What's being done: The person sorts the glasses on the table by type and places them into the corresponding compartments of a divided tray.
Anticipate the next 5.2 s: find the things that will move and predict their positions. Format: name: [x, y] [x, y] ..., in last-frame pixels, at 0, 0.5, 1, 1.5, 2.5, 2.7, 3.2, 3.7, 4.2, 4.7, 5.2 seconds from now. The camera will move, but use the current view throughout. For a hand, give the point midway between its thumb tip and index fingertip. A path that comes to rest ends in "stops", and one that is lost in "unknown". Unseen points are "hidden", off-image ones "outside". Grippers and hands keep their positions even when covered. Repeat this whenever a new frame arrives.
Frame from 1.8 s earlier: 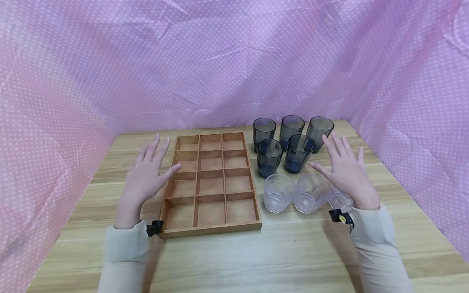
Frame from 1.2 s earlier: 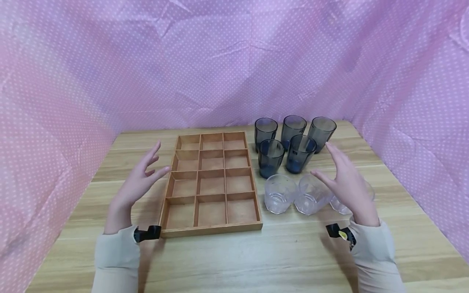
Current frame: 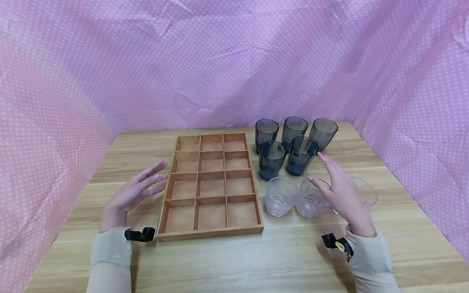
clear short glass: [281, 197] [281, 197] [281, 197] [281, 197] [280, 197] [280, 198] [277, 198] [275, 192] [262, 185] [230, 173] [204, 159]
left hand: [154, 170] [155, 175] [161, 184] [164, 187] stops
right hand: [312, 165] [297, 180] [283, 192] [282, 196] [281, 195] [280, 196] [278, 194] [275, 189] [263, 181] [227, 168] [199, 151]

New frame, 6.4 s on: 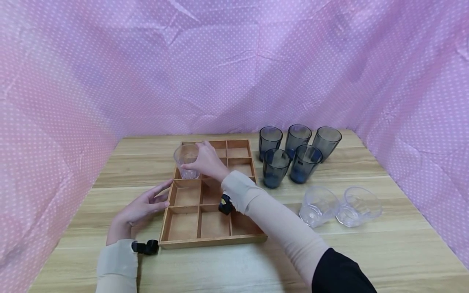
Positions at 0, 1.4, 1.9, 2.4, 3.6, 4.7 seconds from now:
right hand: [185, 155] [189, 157] [199, 158] [205, 163] [229, 182] [254, 185]

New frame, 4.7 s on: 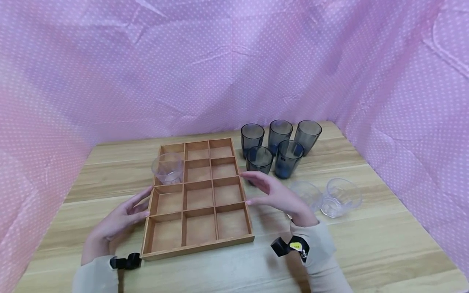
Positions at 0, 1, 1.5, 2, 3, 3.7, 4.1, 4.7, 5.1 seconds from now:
clear short glass: [305, 199] [305, 199] [305, 199] [305, 199] [304, 202] [299, 205] [288, 202] [265, 195] [247, 191]
right hand: [241, 189] [295, 189] [313, 192] [316, 194] [311, 201] [303, 201] [292, 199] [269, 193] [249, 189]

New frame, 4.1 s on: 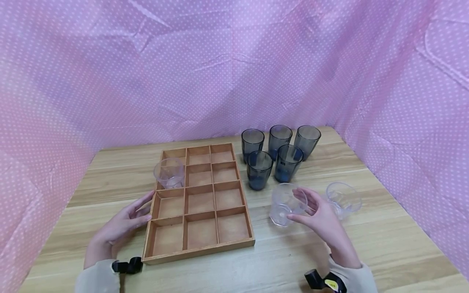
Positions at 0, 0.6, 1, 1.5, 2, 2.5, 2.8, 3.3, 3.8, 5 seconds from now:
clear short glass: [287, 204] [264, 198] [247, 193] [229, 185] [215, 173] [203, 165] [200, 163] [198, 166] [199, 168] [199, 171]
right hand: [291, 202] [268, 196] [249, 192] [231, 183] [216, 169] [202, 158] [198, 157] [196, 160] [197, 163] [197, 169]

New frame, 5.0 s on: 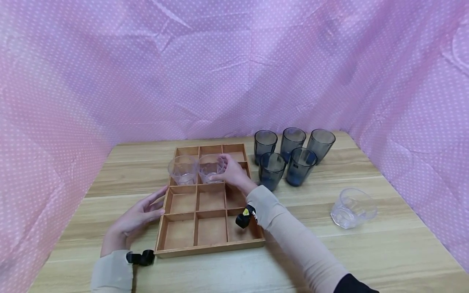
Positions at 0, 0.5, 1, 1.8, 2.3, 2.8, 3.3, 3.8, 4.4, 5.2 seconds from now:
right hand: [210, 167] [216, 167] [220, 172] [225, 185] [241, 188] [262, 195] [295, 199] [330, 202] [362, 203] [364, 208]

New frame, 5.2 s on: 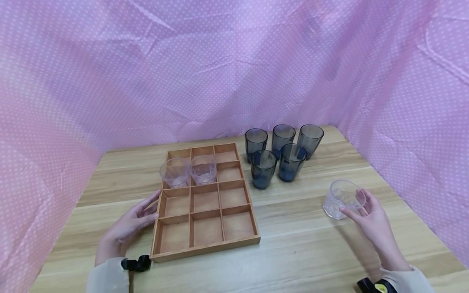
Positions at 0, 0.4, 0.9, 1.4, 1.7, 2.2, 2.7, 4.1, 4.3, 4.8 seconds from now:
clear short glass: [344, 199] [342, 200] [325, 202] [291, 201] [279, 197] [255, 186] [235, 172] [228, 161] stops
right hand: [354, 199] [351, 200] [332, 200] [297, 199] [283, 196] [258, 184] [236, 169] [227, 157] [228, 157] [230, 160]

